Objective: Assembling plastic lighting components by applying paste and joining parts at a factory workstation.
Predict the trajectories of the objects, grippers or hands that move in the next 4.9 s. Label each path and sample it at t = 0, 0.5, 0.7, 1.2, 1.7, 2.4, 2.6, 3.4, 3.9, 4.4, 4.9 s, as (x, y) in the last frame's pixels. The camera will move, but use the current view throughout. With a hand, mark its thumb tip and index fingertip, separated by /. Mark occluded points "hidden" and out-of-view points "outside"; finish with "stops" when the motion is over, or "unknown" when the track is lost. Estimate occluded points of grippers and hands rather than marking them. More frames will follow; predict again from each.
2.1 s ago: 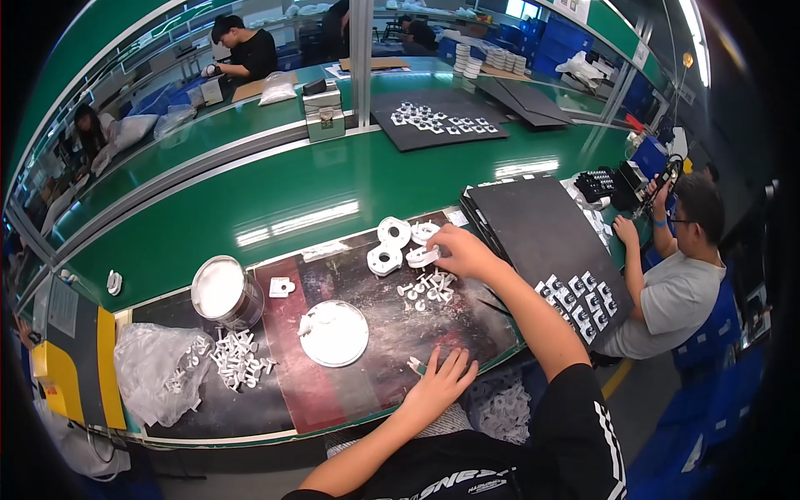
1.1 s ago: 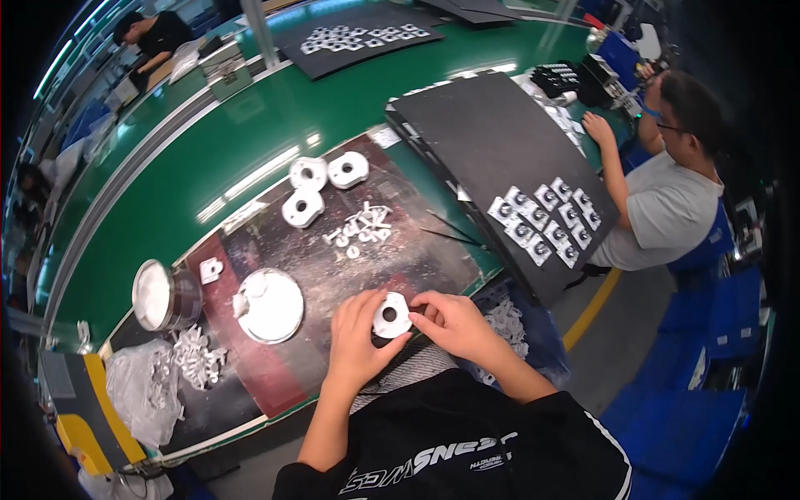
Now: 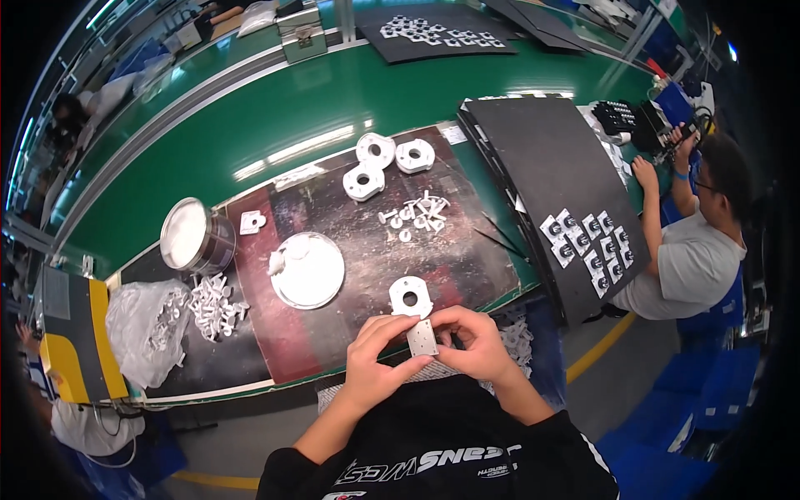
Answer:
square metal plate with lens: (422, 337) (412, 298) (410, 297) (408, 297) (409, 299) (408, 299) (409, 299) (411, 298) (417, 296) stops
white flat-headed plastic pin: hidden hidden hidden hidden hidden hidden hidden (397, 242) (316, 238) (300, 238) (299, 235)
left hand: (429, 360)/(414, 320) (411, 315)/(405, 288) (409, 313)/(404, 291) (405, 317)/(410, 299) (418, 318)/(399, 268) (417, 319)/(399, 270) (418, 320)/(399, 270) (420, 318)/(405, 275) (424, 317)/(411, 275) stops
right hand: (429, 355)/(425, 326) (419, 325)/(423, 273) (418, 324)/(420, 276) (419, 323)/(419, 279) (424, 314)/(419, 297) (425, 313)/(412, 299) (422, 318)/(410, 301) (404, 247)/(403, 240) (326, 238)/(318, 232) (309, 236)/(295, 224) (309, 233)/(295, 223)

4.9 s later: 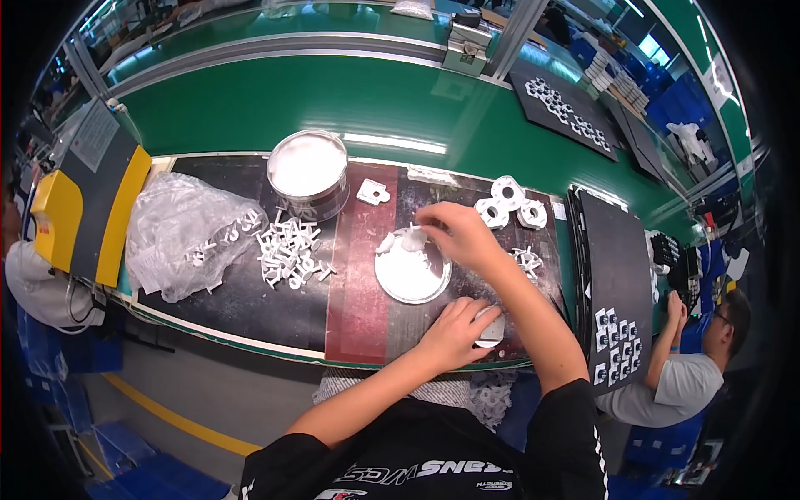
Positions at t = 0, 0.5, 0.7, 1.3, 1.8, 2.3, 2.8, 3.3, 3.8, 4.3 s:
round white plastic housing: (489, 327) (527, 320) (543, 321) (550, 332) (546, 328) (547, 329) (548, 331) (554, 332) (501, 183) (453, 135)
square metal plate with lens: (491, 326) (531, 317) (548, 319) (558, 324) (554, 319) (556, 319) (557, 323) (563, 328) (506, 179) (456, 132)
white flat-headed plastic pin: (416, 229) (561, 275) (583, 292) (567, 298) (564, 298) (569, 301) (572, 305) (566, 315) (502, 161) (452, 121)
left hand: (487, 348)/(498, 308) (483, 347)/(492, 306) (485, 354)/(490, 305) (484, 360)/(483, 304) (483, 356)/(481, 302) (483, 357)/(482, 302) (484, 362)/(479, 303) (483, 365)/(481, 303) (483, 203)/(459, 139) (445, 150)/(434, 104)
right hand: (426, 232)/(420, 217) (517, 289)/(513, 270) (524, 305)/(522, 286) (504, 304)/(507, 287) (502, 309)/(504, 290) (502, 315)/(508, 295) (503, 319)/(507, 304) (502, 322)/(501, 308) (510, 324)/(508, 311) (499, 326)/(497, 313)

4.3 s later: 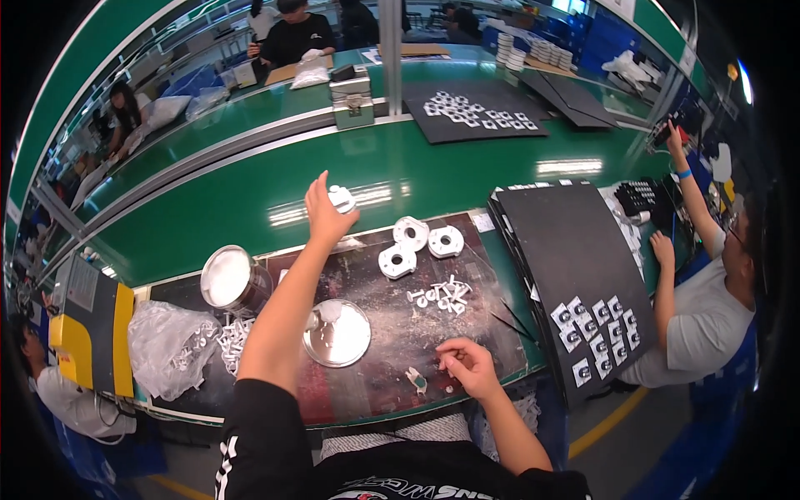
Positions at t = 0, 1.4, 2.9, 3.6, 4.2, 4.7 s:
round white plastic housing: (340, 201) (159, 276) stops
round white plastic housing: (398, 261) (398, 261) (414, 354) stops
square metal plate with lens: (340, 197) (158, 274) stops
square metal plate with lens: (581, 371) (478, 390) (413, 353) stops
white flat-headed plastic pin: (335, 189) (156, 267) stops
white flat-headed plastic pin: hidden hidden hidden hidden (424, 298) (418, 316)
left hand: (354, 211)/(326, 175) (443, 392)/(453, 401) (422, 370)/(397, 330) (423, 372)/(397, 332) (427, 373)/(401, 333) (427, 373)/(403, 337)
right hand: (445, 360)/(438, 349) (475, 403)/(496, 373) (422, 365)/(413, 351) (424, 365)/(413, 350) (429, 301)/(427, 294) (427, 323)/(428, 314)

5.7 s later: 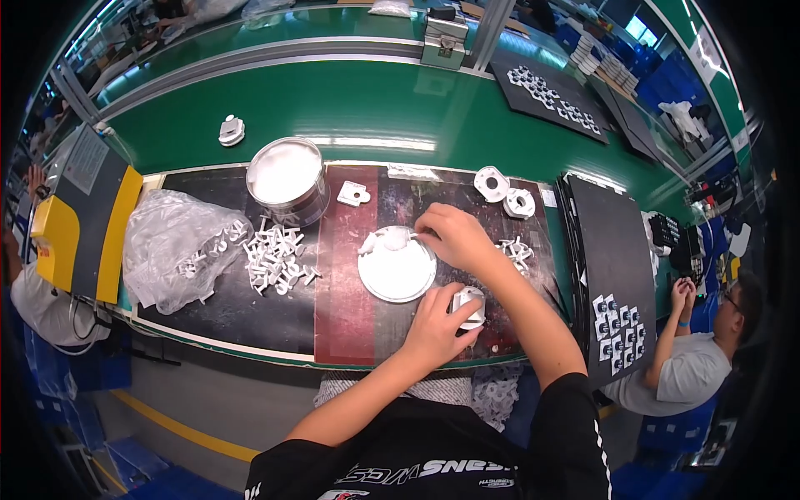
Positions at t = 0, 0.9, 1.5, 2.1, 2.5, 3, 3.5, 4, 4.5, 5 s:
round white plastic housing: (469, 309) (482, 306) (499, 308) (501, 308) (500, 308) (499, 308) (505, 311) (550, 235) (452, 131) (492, 150)
square metal plate with lens: (470, 306) (484, 304) (502, 304) (503, 304) (503, 305) (502, 305) (508, 308) (556, 232) (454, 128) (497, 147)
white flat-headed plastic pin: (415, 235) (523, 257) (533, 266) (523, 272) (522, 271) (520, 277) (516, 291) (561, 214) (451, 119) (495, 133)
right hand: (422, 238)/(423, 230) (486, 274)/(479, 253) (488, 278)/(487, 263) (479, 286)/(481, 271) (480, 285)/(482, 271) (479, 291)/(480, 278) (490, 299)/(479, 292) (492, 288)/(488, 263) (480, 290)/(480, 259) (478, 286)/(477, 256)

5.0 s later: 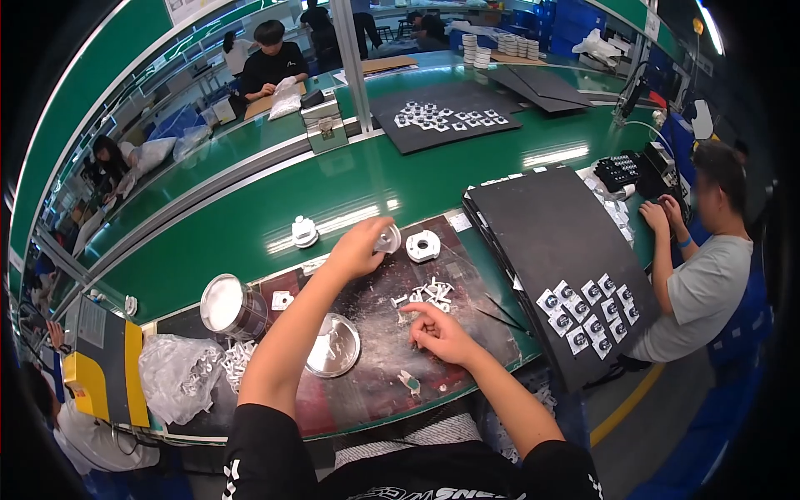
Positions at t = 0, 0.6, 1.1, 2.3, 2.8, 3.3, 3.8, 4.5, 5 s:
round white plastic housing: (386, 239) (396, 351) (414, 370) stops
square metal plate with lens: (579, 340) (579, 340) (579, 340) (422, 355) (413, 359) (414, 362) (415, 363) (423, 364) (410, 360)
left hand: (381, 255)/(390, 221) (415, 365)/(377, 337) (426, 389)/(399, 340) (429, 385)/(399, 341) (429, 380)/(399, 340) (430, 380)/(400, 342) (430, 382)/(400, 344) (431, 384)/(407, 350) (428, 381)/(404, 349)
right hand: (414, 336)/(403, 311) (423, 352)/(423, 316) (507, 355)/(513, 341) (433, 351)/(423, 343) (430, 367)/(421, 356) (427, 375)/(425, 362) (431, 379)/(425, 365) (445, 308)/(448, 290) (425, 361)/(433, 347)

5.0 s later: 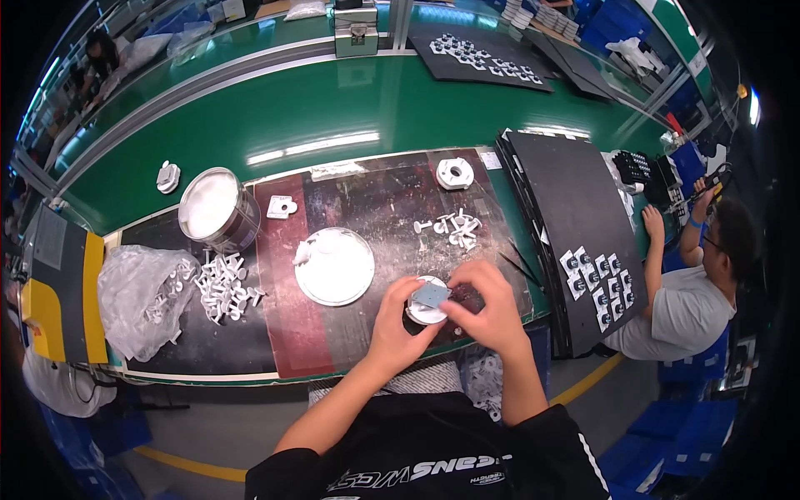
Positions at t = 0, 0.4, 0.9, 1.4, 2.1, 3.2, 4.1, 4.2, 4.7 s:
round white plastic housing: (426, 302) (427, 302) (427, 303) (423, 306) (436, 317) stops
square metal plate with lens: (431, 295) (438, 296) (435, 300) (426, 310) (438, 318) (446, 318) (438, 322) stops
white flat-headed plastic pin: (421, 226) (421, 226) (421, 226) (421, 226) (421, 226) (417, 227) (331, 238) (326, 237) (313, 241)
left hand: (439, 322)/(421, 282) (438, 321)/(422, 282) (438, 322)/(422, 286) (435, 323)/(426, 296) (447, 340)/(442, 313) (456, 344)/(451, 312) (456, 345)/(443, 317) stops
right hand: (447, 299)/(459, 284) (442, 317)/(456, 298) (442, 318)/(439, 299) (436, 322)/(435, 305) (447, 311)/(458, 270) (437, 226)/(433, 212) (348, 240)/(341, 231) (344, 239)/(337, 231) (335, 243)/(326, 236)

